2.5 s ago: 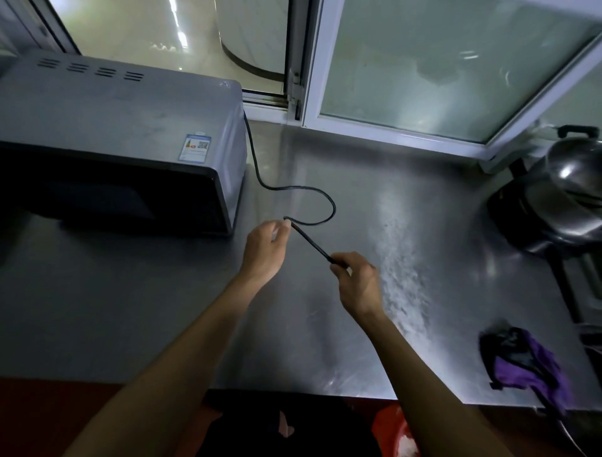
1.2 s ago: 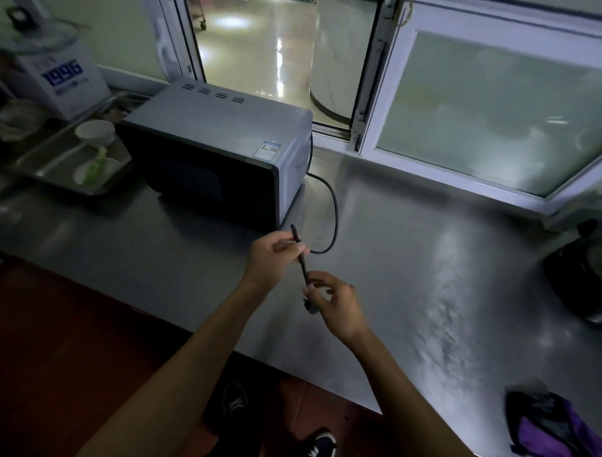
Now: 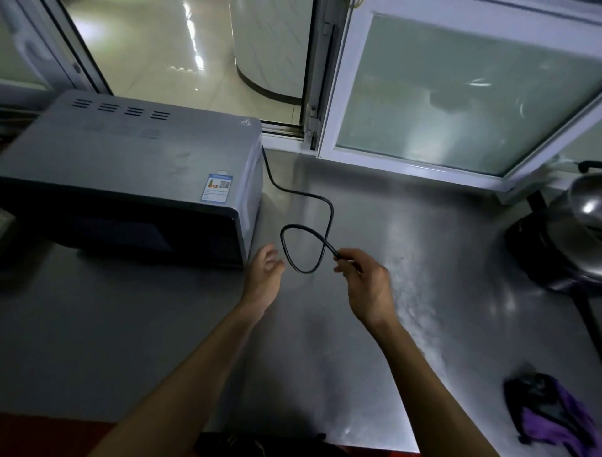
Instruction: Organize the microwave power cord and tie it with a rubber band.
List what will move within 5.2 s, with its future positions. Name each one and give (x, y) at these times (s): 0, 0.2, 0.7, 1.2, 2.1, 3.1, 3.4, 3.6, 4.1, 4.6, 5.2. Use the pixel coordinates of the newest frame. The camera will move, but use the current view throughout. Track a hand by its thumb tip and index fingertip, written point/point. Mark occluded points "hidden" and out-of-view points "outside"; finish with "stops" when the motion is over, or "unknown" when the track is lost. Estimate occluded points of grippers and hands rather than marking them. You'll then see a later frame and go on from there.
black power cord: (303, 271) (309, 267) (307, 245) (304, 221) (290, 244) (327, 216) (331, 206) (337, 198) (335, 205) (356, 186) (365, 169)
left hand: (283, 262)/(279, 249) (296, 251)/(297, 250) (278, 234)/(282, 244) (278, 222)/(283, 218) (277, 257)/(270, 278) (302, 216)/(309, 208) (330, 188)/(333, 175) (336, 181)/(332, 155) (310, 167)/(322, 160) (328, 194)/(329, 146) (353, 197)/(338, 168)
right hand: (346, 261)/(336, 254) (356, 249)/(348, 245) (348, 233)/(342, 224) (331, 233)/(330, 225) (347, 245)/(339, 241) (334, 237)/(353, 206) (308, 255)/(319, 215) (307, 250)/(311, 233) (340, 236)/(337, 229) (381, 212)/(375, 210) (390, 165)/(383, 166)

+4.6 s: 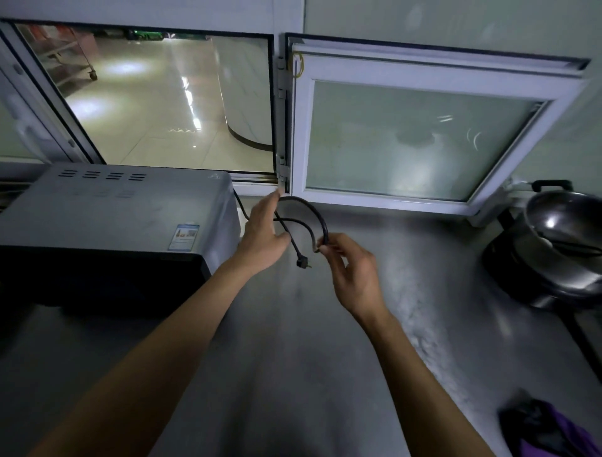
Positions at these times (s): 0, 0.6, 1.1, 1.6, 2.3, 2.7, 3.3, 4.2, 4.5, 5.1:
black power cord: (306, 224) (314, 208) (315, 217) (319, 226) (298, 233) (300, 232) (285, 222) (285, 190) (293, 199) (289, 196)
left hand: (285, 233)/(281, 190) (310, 234)/(295, 208) (300, 240)/(303, 235) (290, 237)/(295, 234) (281, 233)/(292, 223) (285, 230)/(299, 223) (279, 224)/(281, 222) (266, 192)/(263, 196) (268, 197)/(266, 202) (276, 197)/(282, 196)
right hand: (326, 245)/(321, 244) (328, 203)/(322, 204) (351, 188)/(346, 194) (369, 212)/(362, 207) (300, 255)/(311, 227) (303, 247)/(309, 233) (297, 226)/(302, 232) (293, 196)/(296, 193) (289, 214)/(301, 202) (303, 195)/(302, 199)

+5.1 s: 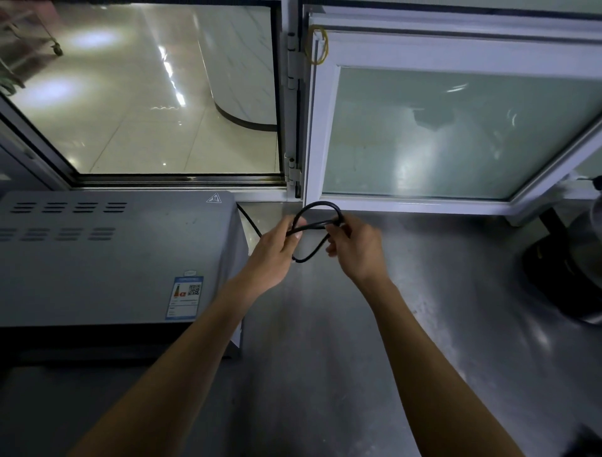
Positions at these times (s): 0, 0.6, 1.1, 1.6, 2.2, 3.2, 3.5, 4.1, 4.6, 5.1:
black power cord: (314, 226) (313, 218) (314, 227) (301, 219) (288, 219) (286, 225) (286, 227) (298, 230) (300, 229) (284, 213)
left hand: (298, 230)/(305, 225) (305, 238)/(299, 218) (303, 243)/(304, 238) (292, 237)/(297, 248) (283, 232)/(287, 251) (295, 241)/(285, 257) (300, 238)/(290, 256) (290, 231)/(302, 246) (296, 241)/(296, 256) (279, 220)/(287, 235)
right hand: (333, 225)/(331, 228) (335, 214)/(327, 218) (327, 212)/(321, 217) (320, 207)/(317, 214) (326, 189)/(321, 172) (314, 186)/(297, 179) (315, 190)/(302, 180) (328, 188)/(317, 188) (322, 191)/(312, 190) (323, 177)/(316, 179)

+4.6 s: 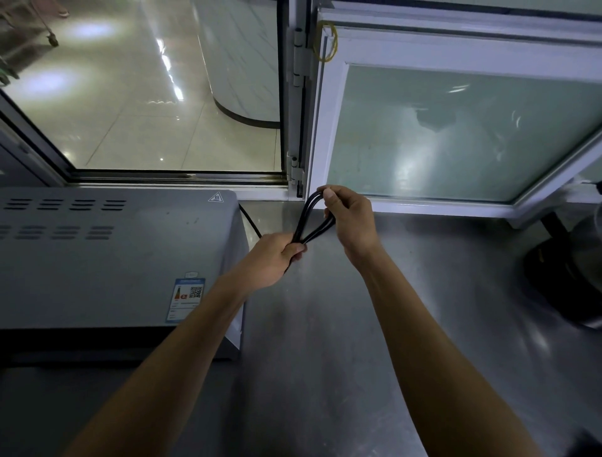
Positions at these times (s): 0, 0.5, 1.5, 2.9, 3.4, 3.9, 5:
black power cord: (305, 231) (288, 214) (267, 137) (293, 225) (305, 234) (307, 235) (308, 244)
yellow rubber band: (327, 42) (327, 42) (328, 33) (344, 220) (359, 238) (352, 240) (345, 227)
left hand: (299, 243)/(299, 258) (283, 221)/(290, 236) (267, 148)/(278, 156) (287, 236)/(293, 251) (296, 244)/(302, 260) (299, 245)/(306, 260) (298, 250)/(298, 267)
right hand: (327, 192)/(318, 191) (329, 178)/(322, 179) (333, 29)/(333, 47) (346, 222)/(344, 225) (363, 240)/(366, 241) (359, 234)/(354, 241) (337, 237)/(355, 207)

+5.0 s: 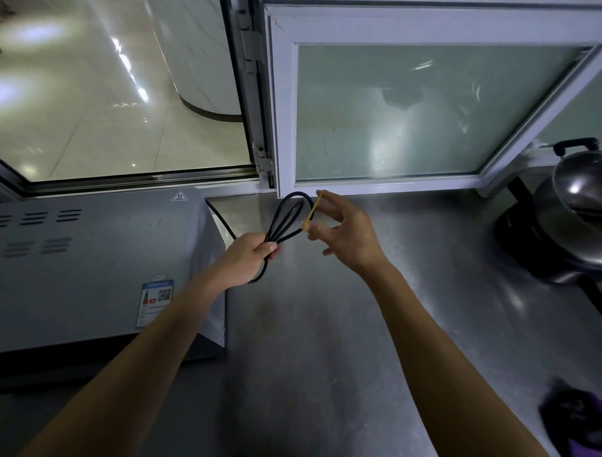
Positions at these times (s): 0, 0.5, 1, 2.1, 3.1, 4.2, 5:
black power cord: (279, 233) (280, 239) (283, 234) (263, 214) (272, 209) (296, 253) (294, 246)
yellow rubber band: (312, 211) (293, 217) (295, 227) (267, 240) (279, 230) (305, 253) (297, 246)
left hand: (270, 240)/(271, 258) (273, 248)/(274, 260) (273, 241)/(274, 256) (257, 224)/(263, 239) (263, 224)/(267, 240) (280, 256)/(288, 252) (282, 250)/(284, 251)
right hand: (304, 222)/(320, 190) (284, 226)/(299, 211) (294, 228)/(308, 217) (284, 274)/(271, 283) (298, 240)/(299, 234) (312, 234)/(311, 238) (311, 225)/(319, 227)

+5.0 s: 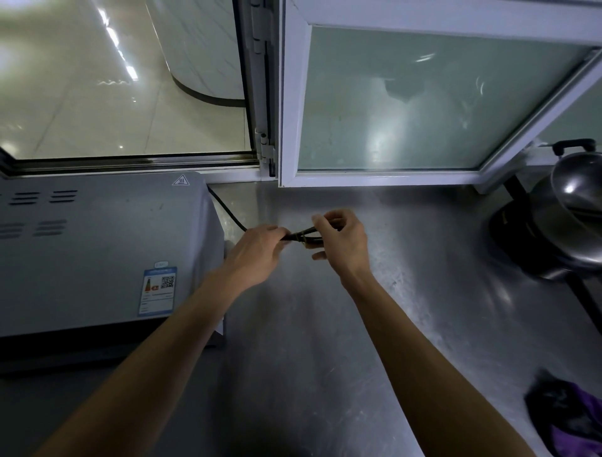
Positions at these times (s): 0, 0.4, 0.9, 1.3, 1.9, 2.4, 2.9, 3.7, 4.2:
black power cord: (299, 236) (296, 214) (285, 203) (283, 204) (289, 211) (297, 246) (286, 255) (267, 237) (258, 230)
yellow rubber band: (303, 236) (291, 218) (281, 206) (276, 215) (283, 217) (289, 245) (281, 255) (268, 239) (260, 231)
left hand: (286, 240)/(288, 241) (282, 227)/(285, 240) (277, 216)/(283, 233) (273, 217)/(277, 235) (280, 224)/(284, 237) (281, 246)/(283, 246) (277, 262)/(264, 231) (266, 247)/(274, 253) (257, 239)/(265, 240)
right hand: (318, 216)/(325, 217) (322, 217)/(334, 202) (289, 211)/(286, 207) (284, 220)/(277, 218) (303, 218)/(304, 216) (325, 248)/(325, 234) (315, 262)/(311, 251) (288, 261)/(285, 249) (280, 255)/(276, 243)

